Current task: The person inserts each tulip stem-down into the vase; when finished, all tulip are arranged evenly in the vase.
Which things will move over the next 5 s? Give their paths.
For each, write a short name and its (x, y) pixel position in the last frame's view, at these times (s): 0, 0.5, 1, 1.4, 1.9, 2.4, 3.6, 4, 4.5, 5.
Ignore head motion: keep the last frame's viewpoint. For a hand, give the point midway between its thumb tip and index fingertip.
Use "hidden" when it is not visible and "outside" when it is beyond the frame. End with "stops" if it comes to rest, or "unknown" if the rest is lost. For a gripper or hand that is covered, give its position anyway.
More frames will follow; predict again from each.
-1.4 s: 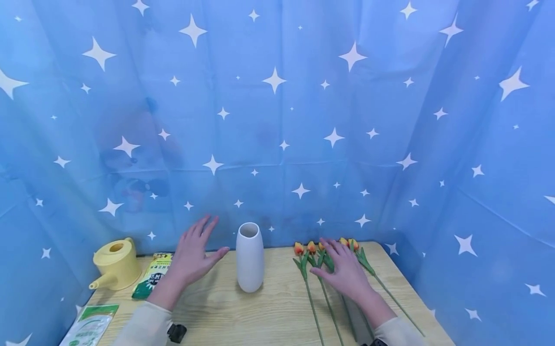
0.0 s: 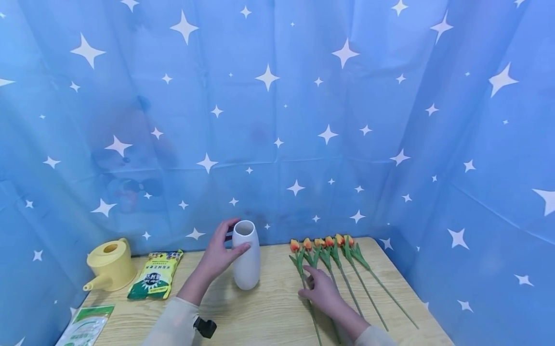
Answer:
yellow-orange tulip: (302, 276) (303, 276) (298, 275) (296, 262) (304, 231) (306, 210) (295, 180) (291, 182) (268, 191) (258, 197)
right hand: (308, 280) (311, 282) (308, 285) (305, 276) (310, 246) (308, 224) (295, 183) (290, 185) (269, 195) (261, 201)

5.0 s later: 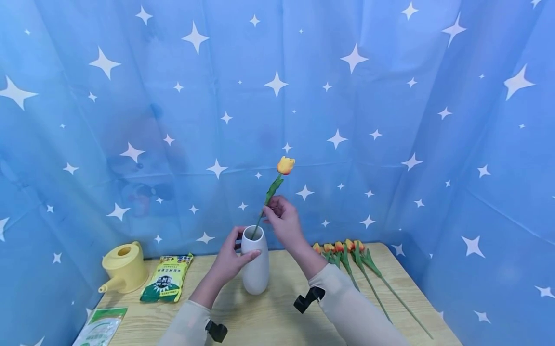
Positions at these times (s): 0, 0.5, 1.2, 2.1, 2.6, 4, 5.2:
yellow-orange tulip: (267, 202) (263, 206) (255, 214) (248, 230) stops
yellow-orange tulip: (322, 256) (322, 256) (322, 256) (322, 256) (322, 256) (322, 256) (325, 281)
right hand: (270, 207) (267, 211) (261, 222) (258, 223) (272, 225) (333, 270) (333, 279)

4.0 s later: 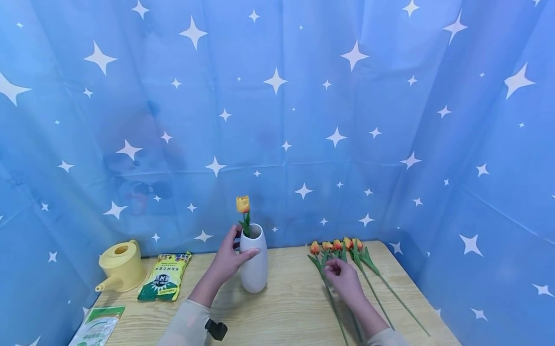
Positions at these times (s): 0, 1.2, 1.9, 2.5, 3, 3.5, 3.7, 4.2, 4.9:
yellow-orange tulip: (323, 276) (326, 281) (321, 280) (315, 269) (320, 263) (323, 255) (323, 252) (330, 242) (335, 219)
right hand: (332, 268) (331, 277) (328, 277) (321, 267) (323, 261) (327, 252) (328, 249) (336, 237) (342, 210)

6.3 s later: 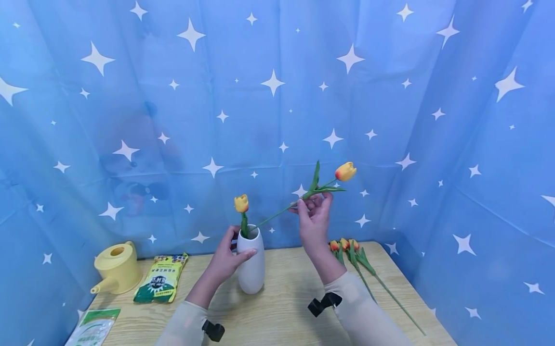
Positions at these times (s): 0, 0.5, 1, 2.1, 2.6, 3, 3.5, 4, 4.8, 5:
yellow-orange tulip: (307, 195) (291, 196) (284, 200) (260, 213) (257, 213) (252, 220) (250, 226) stops
right hand: (313, 193) (295, 195) (288, 200) (264, 218) (260, 221) (257, 220) (257, 221) (257, 222) (271, 226) (282, 231)

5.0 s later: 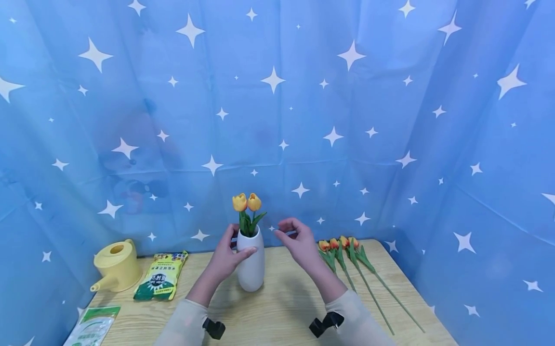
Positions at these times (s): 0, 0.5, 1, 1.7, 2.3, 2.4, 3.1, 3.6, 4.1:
yellow-orange tulip: (333, 267) (333, 267) (333, 267) (333, 267) (335, 272) (333, 272) (319, 264) (319, 253) (320, 247)
right hand: (282, 229) (311, 243) (338, 258) (343, 274) (343, 279) (342, 279) (327, 276) (321, 269) (319, 259)

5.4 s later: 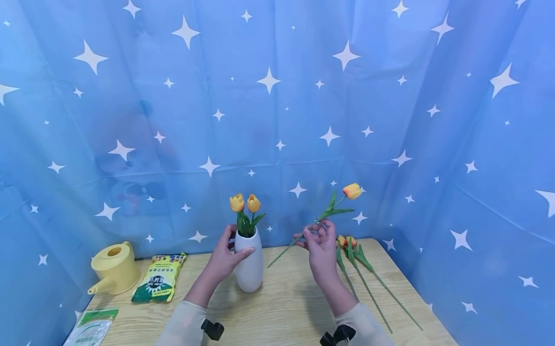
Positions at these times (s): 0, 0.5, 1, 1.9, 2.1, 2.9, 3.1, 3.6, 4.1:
yellow-orange tulip: (323, 217) (325, 203) (321, 193) (294, 186) (289, 185) (271, 194) (268, 199) (267, 205) (258, 207)
right hand: (317, 225) (319, 209) (312, 198) (289, 196) (285, 193) (270, 203) (267, 208) (265, 206) (263, 212)

